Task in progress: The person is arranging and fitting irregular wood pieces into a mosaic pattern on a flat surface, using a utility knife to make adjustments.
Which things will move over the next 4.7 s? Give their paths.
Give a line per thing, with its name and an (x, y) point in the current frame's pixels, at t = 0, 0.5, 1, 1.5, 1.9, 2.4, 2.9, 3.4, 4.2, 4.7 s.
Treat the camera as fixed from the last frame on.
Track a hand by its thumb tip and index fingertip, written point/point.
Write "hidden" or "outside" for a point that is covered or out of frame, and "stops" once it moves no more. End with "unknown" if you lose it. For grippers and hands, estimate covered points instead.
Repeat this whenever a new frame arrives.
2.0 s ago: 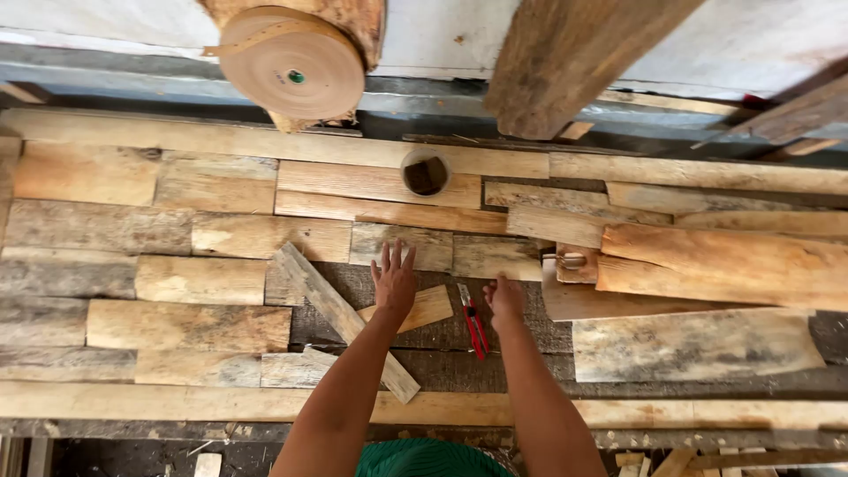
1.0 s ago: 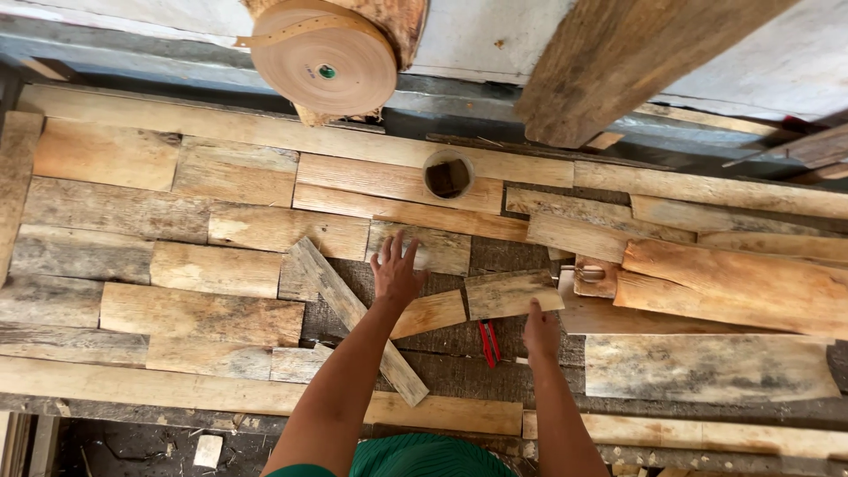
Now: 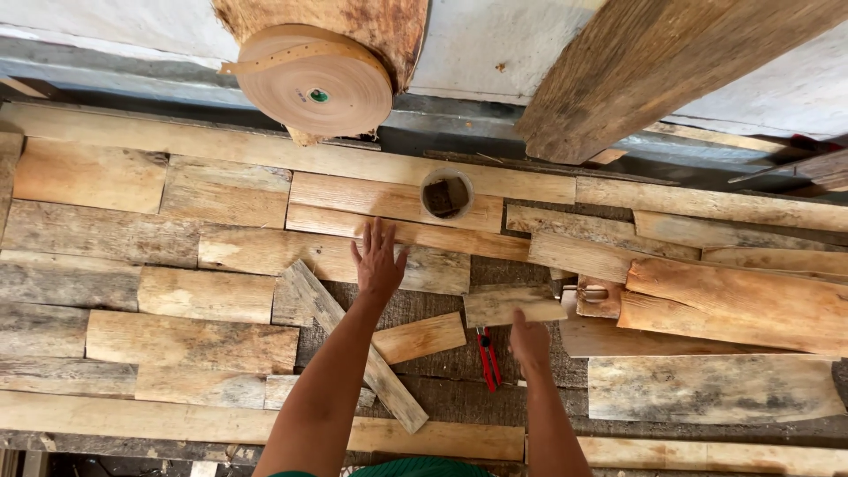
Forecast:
left hand: (406, 249)/(391, 222) (400, 245)/(382, 214) (399, 241)/(380, 212) (399, 240)/(380, 211) (399, 239)/(379, 211) (399, 239)/(380, 211) (395, 238)/(381, 210) (398, 240)/(383, 212) (364, 261)/(366, 236) (369, 262)/(369, 234)
right hand: (520, 310)/(515, 343) (484, 273)/(495, 262) (483, 263)/(489, 236) (490, 252)/(487, 230) (488, 252)/(488, 229) (471, 263)/(477, 250) (460, 269)/(472, 251) stops

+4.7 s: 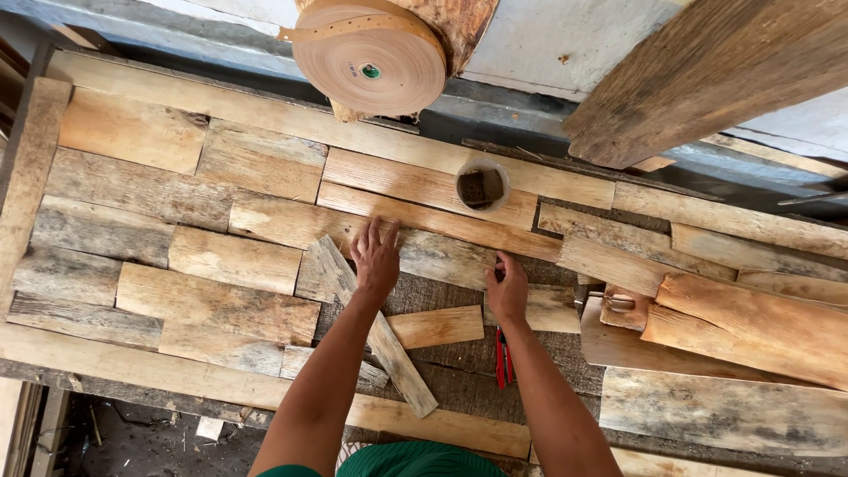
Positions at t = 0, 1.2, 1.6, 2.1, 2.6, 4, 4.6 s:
long narrow grey veneer strip: (378, 327) (378, 327) (378, 327) (368, 314) (362, 304) (421, 351) (426, 351)
small pale veneer sliver: (372, 375) (372, 375) (372, 375) (372, 375) (363, 359) (430, 363) (430, 363)
left hand: (394, 247)/(397, 219) (379, 248)/(392, 227) (372, 244)/(377, 224) (346, 310)/(347, 302) (356, 363)/(361, 341) (427, 402)/(425, 373) (437, 362)/(435, 333)
right hand: (487, 270)/(499, 252) (496, 270)/(502, 254) (485, 279)/(488, 264) (387, 364)/(395, 317) (393, 364)/(403, 318) (460, 387)/(461, 348) (548, 320)/(543, 323)

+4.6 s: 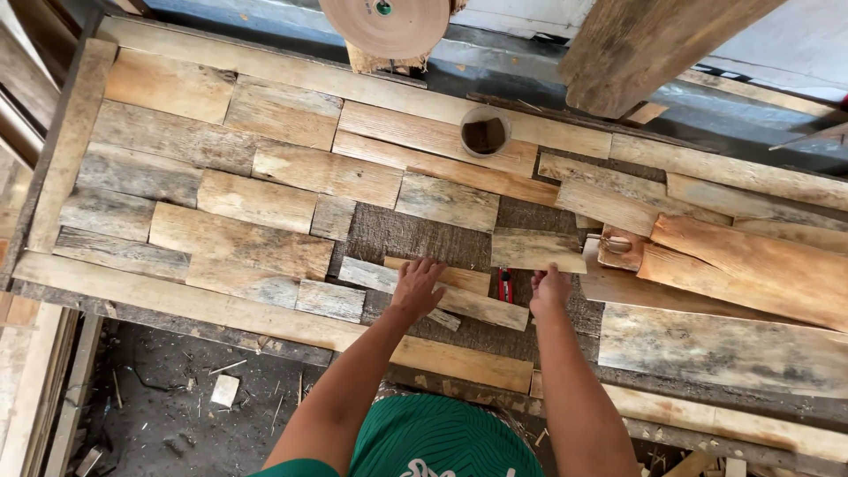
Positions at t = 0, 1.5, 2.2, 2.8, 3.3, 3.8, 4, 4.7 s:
short tan veneer piece with dark streaks: (538, 250) (428, 254) (404, 233) (407, 236) (406, 239) (450, 258) (487, 270) (631, 285)
left hand: (444, 290)/(443, 264) (383, 247)/(377, 235) (345, 242)/(347, 221) (346, 243)/(347, 223) (341, 237)/(345, 222) (414, 248)/(405, 232) (462, 259)/(451, 241) (626, 307)/(608, 295)
right hand: (552, 262)/(548, 266) (457, 270)/(463, 266) (426, 246)/(439, 242) (438, 249)/(442, 244) (435, 251)/(442, 246) (494, 274)/(496, 267) (539, 290)/(540, 285) (720, 322)/(721, 314)

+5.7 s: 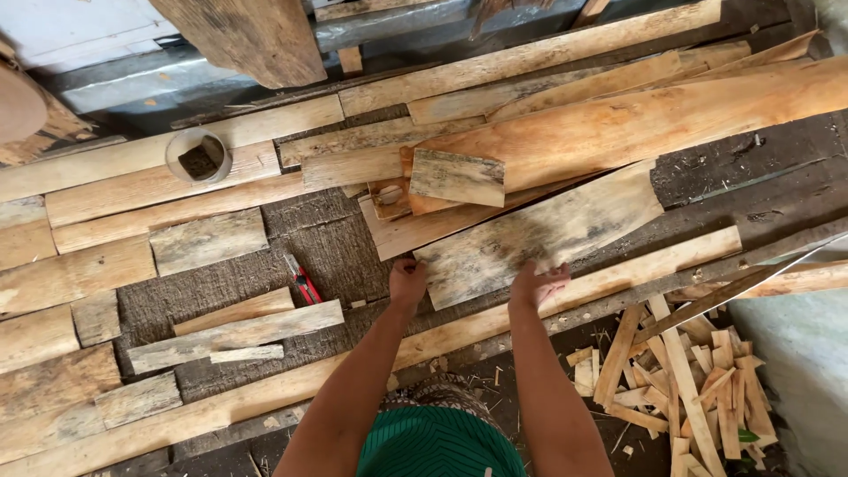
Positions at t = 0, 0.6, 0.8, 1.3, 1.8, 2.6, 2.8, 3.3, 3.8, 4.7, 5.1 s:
long narrow grey veneer strip: (236, 335) (236, 335) (236, 335) (236, 335) (236, 342) (221, 334) (237, 288) (427, 189) (447, 191) stops
tapered orange veneer piece: (236, 311) (236, 311) (236, 311) (236, 311) (241, 319) (254, 304) (258, 299) (427, 206) (460, 197) stops
wide long grey-stained veneer sheet: (538, 235) (519, 250) (505, 244) (356, 235) (306, 239) (298, 247) (298, 247) (286, 244) (293, 248) (292, 242) (302, 239)
red utility knife: (303, 282) (303, 282) (303, 282) (303, 282) (303, 282) (303, 282) (303, 282) (303, 282) (303, 282) (309, 295) (325, 294)
left hand: (424, 262)/(415, 264) (382, 269)/(380, 289) (343, 278)/(354, 289) (185, 317)/(188, 313) (147, 319)/(151, 318) (103, 341)/(110, 344) (164, 312)/(163, 315) (337, 257)/(320, 225) (293, 260)/(260, 234) (193, 303)/(193, 283) (163, 273)/(163, 258)
right hand: (532, 261)/(569, 263) (513, 277)/(508, 275) (490, 288)/(490, 290) (314, 283)/(317, 293) (188, 396)/(181, 332) (209, 355)/(216, 320) (218, 320)/(227, 289) (419, 206)/(441, 187) (401, 204)/(404, 197) (279, 321)/(289, 298) (280, 302)/(287, 291)

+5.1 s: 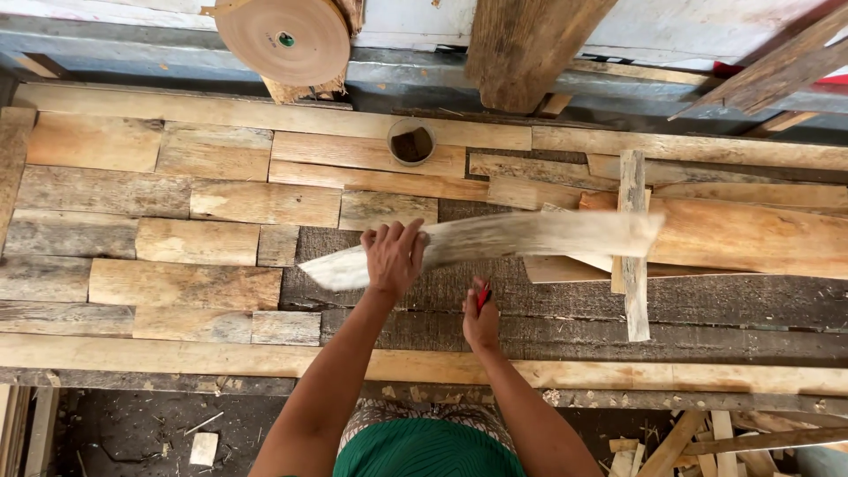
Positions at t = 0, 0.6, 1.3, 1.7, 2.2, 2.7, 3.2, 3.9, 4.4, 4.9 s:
wide long grey-stained veneer sheet: (480, 242) (452, 261) stops
red utility knife: (482, 297) (475, 306) (468, 283) (449, 263) (443, 255) (442, 253) (440, 250) (439, 251) (440, 259) (440, 276)
left hand: (422, 234)/(418, 222) (436, 286)/(433, 260) (421, 299)/(436, 272) (417, 302)/(426, 268) stops
right hand: (471, 290)/(472, 282) (468, 287)/(462, 288) (461, 290)/(462, 286) (445, 276)/(454, 254) (440, 274)/(449, 244) (440, 277)/(449, 243) (437, 273)/(446, 241) (436, 272)/(446, 241) (438, 280)/(447, 250) (440, 297)/(447, 266)

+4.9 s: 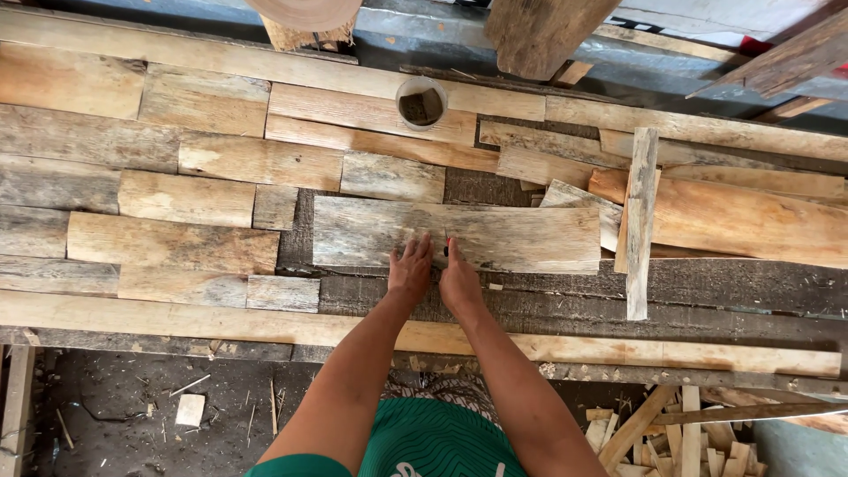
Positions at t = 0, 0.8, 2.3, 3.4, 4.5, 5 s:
red utility knife: (447, 249) (448, 283) (450, 222) (441, 280) (452, 223) (453, 224)
right hand: (447, 270)/(456, 239) (446, 308)/(457, 276) (448, 241)/(458, 211) (438, 303)/(449, 271) (451, 240)/(461, 210) (451, 242)/(461, 212)

